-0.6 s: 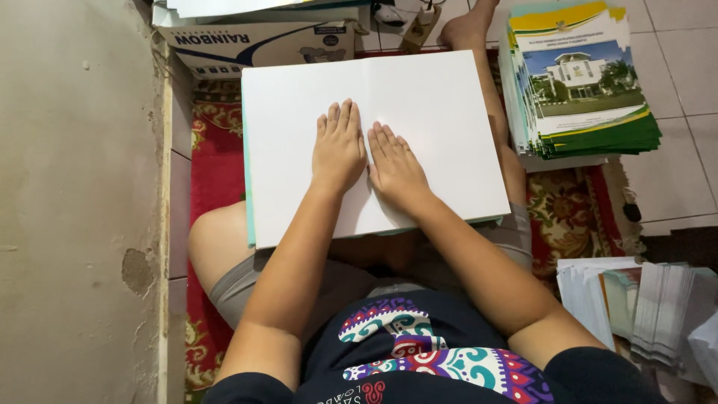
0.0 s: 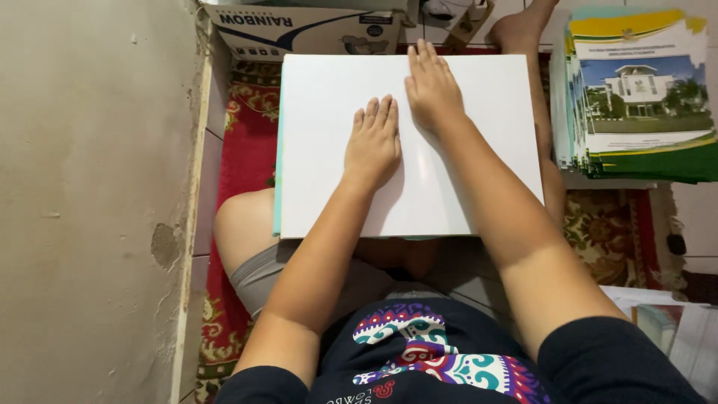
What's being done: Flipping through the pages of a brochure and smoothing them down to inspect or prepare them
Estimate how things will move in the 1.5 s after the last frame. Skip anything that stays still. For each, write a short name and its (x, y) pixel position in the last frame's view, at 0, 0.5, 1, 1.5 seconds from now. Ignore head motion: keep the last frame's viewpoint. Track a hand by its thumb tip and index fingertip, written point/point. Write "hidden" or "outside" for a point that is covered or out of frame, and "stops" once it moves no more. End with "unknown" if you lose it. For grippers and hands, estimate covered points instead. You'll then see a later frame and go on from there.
left hand: (396, 131)/(394, 102) (389, 116)/(379, 87) (361, 94)/(351, 57) (393, 113)/(384, 85)
right hand: (406, 76)/(412, 45) (435, 130)/(444, 99) (435, 130)/(444, 102) (402, 103)/(404, 72)

